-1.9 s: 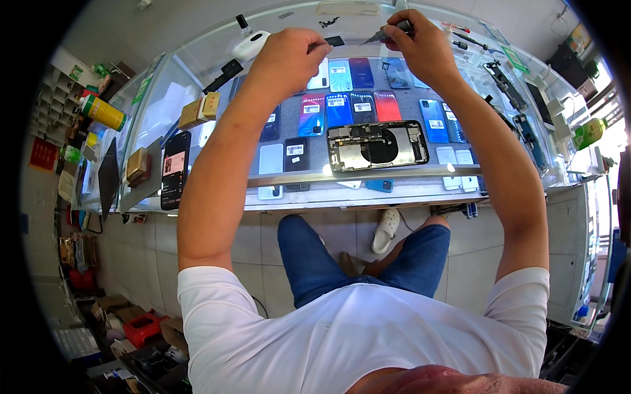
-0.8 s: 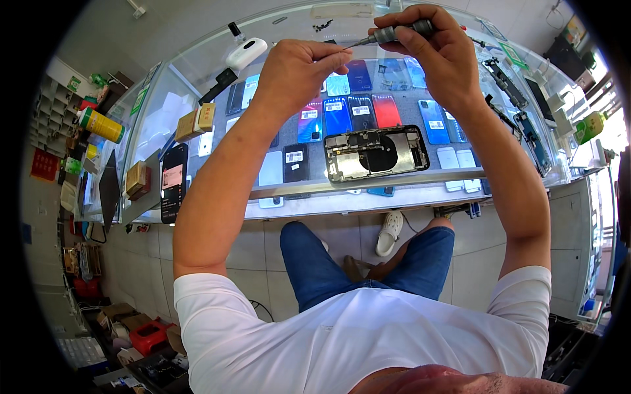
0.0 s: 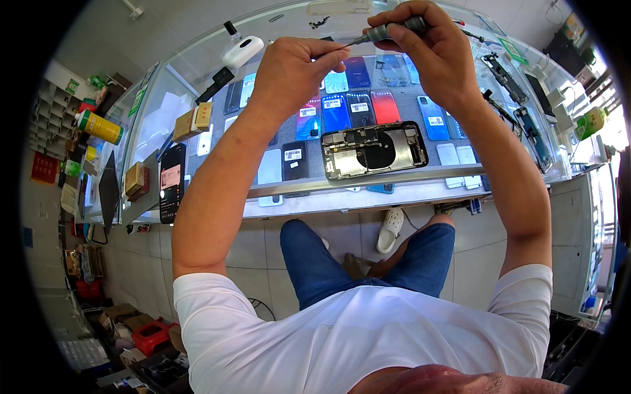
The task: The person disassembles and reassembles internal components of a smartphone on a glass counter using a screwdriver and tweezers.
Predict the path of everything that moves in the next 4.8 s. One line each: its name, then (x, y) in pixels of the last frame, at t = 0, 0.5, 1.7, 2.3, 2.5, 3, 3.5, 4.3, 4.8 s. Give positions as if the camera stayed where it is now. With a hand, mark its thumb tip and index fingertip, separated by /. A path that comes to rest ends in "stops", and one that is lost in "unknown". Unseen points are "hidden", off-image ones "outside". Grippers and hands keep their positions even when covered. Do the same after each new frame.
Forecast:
gray precision screwdriver: (386, 32) (388, 31) (346, 101) (341, 107) (340, 109) (337, 110) (336, 111) (323, 114) (310, 107)
left hand: (344, 55)/(344, 48) (346, 56)/(344, 47) (322, 189)/(329, 162) (323, 191)/(329, 162) unknown
right hand: (393, 28)/(391, 19) (393, 26)/(391, 17) (347, 85)/(341, 48) (345, 91)/(335, 55) (342, 94)/(334, 56) (340, 94)/(331, 57) (339, 95)/(331, 58) (327, 109)/(296, 79) (313, 116)/(273, 83)

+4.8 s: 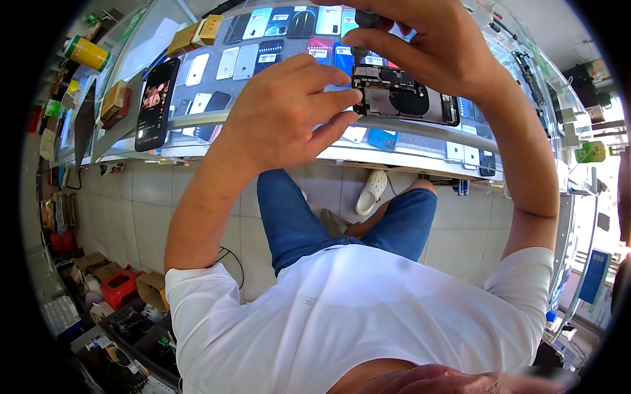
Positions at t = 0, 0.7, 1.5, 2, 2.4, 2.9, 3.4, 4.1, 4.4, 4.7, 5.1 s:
gray precision screwdriver: (365, 25) (365, 18) (365, 26) (504, 41) hidden hidden hidden hidden hidden hidden hidden
left hand: (343, 116)/(355, 99) (340, 110)/(353, 92) (340, 110)/(351, 94) (343, 109)/(354, 86) (378, 72)/(391, 59) (368, 93)/(391, 80) (374, 91)/(392, 81) (377, 88)/(396, 83) (373, 83)/(397, 84) stops
right hand: (364, 35)/outside (366, 28)/outside (367, 31)/outside (490, 8)/outside (444, 99)/(438, 89) (450, 119)/(435, 97) (444, 120)/(426, 95) (442, 121)/(423, 94) (444, 123)/(426, 96) (448, 120)/(425, 93) (446, 117)/(424, 94)

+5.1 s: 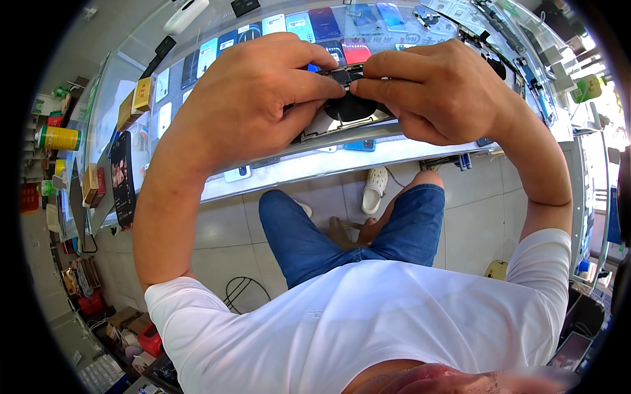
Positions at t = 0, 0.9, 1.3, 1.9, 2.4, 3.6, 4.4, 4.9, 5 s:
gray precision screwdriver: hidden hidden hidden hidden hidden (430, 40) (568, 44) (513, 36) (496, 19)
opened black smartphone chassis: (349, 102) (356, 96) (356, 100) (357, 97) (361, 98) (336, 83) stops
left hand: (305, 98)/(334, 88) (308, 96)/(332, 81) (307, 102)/(332, 81) (331, 99)/(346, 78) (332, 93)/(347, 74) (270, 116)/(293, 20) (238, 27)/(238, 28) (248, 33)/(248, 31) (249, 34)/(247, 33)
right hand: (407, 104)/(369, 86) (423, 54)/(391, 39) (426, 71)/(396, 56) (381, 64)/(382, 56) (386, 57)/(376, 51) (409, 68)/(379, 19) (574, 42)/(570, 37) (529, 47)/(529, 43) (505, 36)/(505, 29)

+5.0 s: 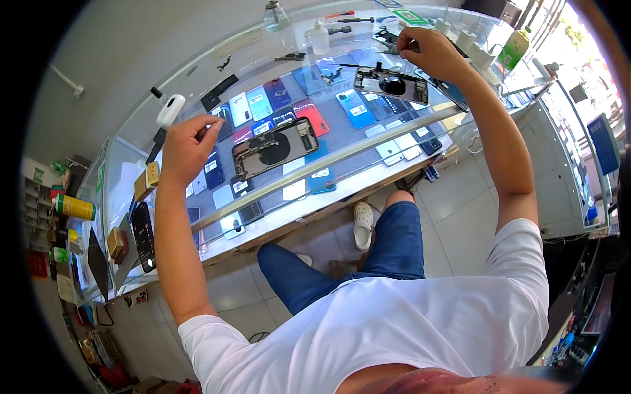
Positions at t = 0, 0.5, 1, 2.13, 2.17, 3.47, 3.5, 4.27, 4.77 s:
opened black smartphone chassis: (275, 148) (275, 148) (275, 148) (275, 148) (275, 148) (255, 156) stops
small black flex cable component: (224, 64) (224, 64) (224, 64) (238, 68) (239, 77) (254, 157) stops
left hand: (218, 125)/(217, 124) (210, 115)/(211, 116) (204, 113)/(204, 120) (207, 114)/(205, 119) (207, 114)/(204, 118) (239, 138)/(237, 138) (239, 138)/(238, 137) (235, 153)/(237, 149) (237, 154)/(237, 153)
right hand: (405, 52)/(404, 46) (394, 45)/(395, 42) (249, 48)/(247, 45) (239, 60)/(242, 59) (243, 69)/(244, 68) (260, 162)/(256, 154) stops

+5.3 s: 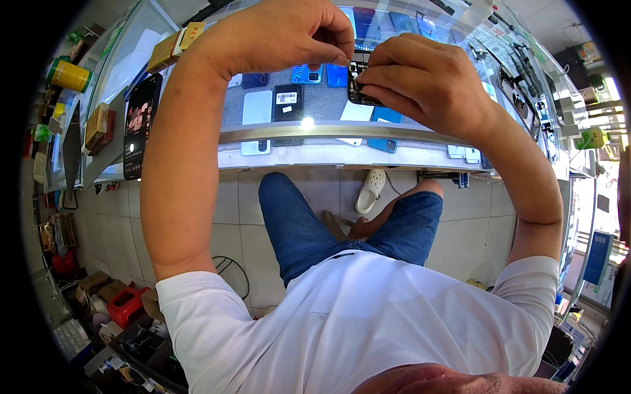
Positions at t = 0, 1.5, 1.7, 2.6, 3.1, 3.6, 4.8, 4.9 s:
opened black smartphone chassis: (367, 82) (363, 78) (363, 79) (386, 79) (384, 80) (383, 80) (399, 94) (398, 94)
left hand: (343, 63)/(340, 61) (347, 58)/(366, 41) (348, 58)/(367, 42) (349, 60)/(374, 43) (351, 60)/(371, 45) (352, 60)/(370, 50) (354, 62)/(379, 44) (349, 61)/(376, 42)

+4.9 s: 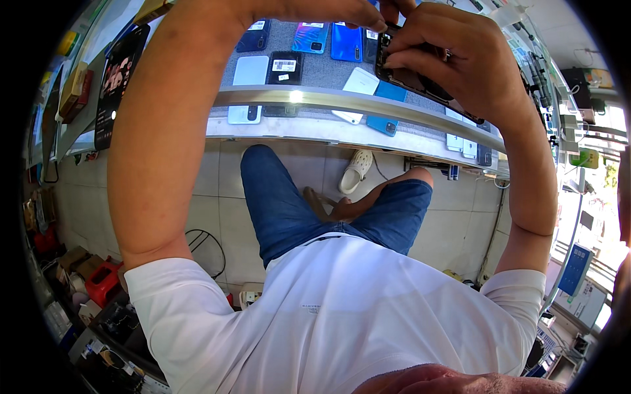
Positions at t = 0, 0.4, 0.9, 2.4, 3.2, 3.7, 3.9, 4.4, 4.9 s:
opened black smartphone chassis: (421, 77) (401, 61) (405, 58) (397, 57) (403, 65) (401, 66) (401, 69) (435, 77) (429, 65)
small black flex cable component: (385, 46) (389, 56) (387, 59) (384, 54) (385, 52) (383, 54) (382, 55) (381, 40) (381, 40)
left hand: (383, 29)/(412, 17) (387, 28)/(411, 16) (379, 30)/(402, 18) (385, 32)/(406, 19) (384, 27)/(407, 17) (390, 29)/(413, 19) (385, 27)/(399, 19) (368, 26)/(399, 13) (367, 3)/outside
right hand: (400, 61)/(403, 50) (411, 73)/(413, 61) (416, 98)/(415, 83) (399, 71)/(410, 68) (401, 71)/(401, 64) (401, 71)/(402, 63) (406, 72)/(407, 62) (457, 111)/(449, 31) (447, 95)/(444, 33)

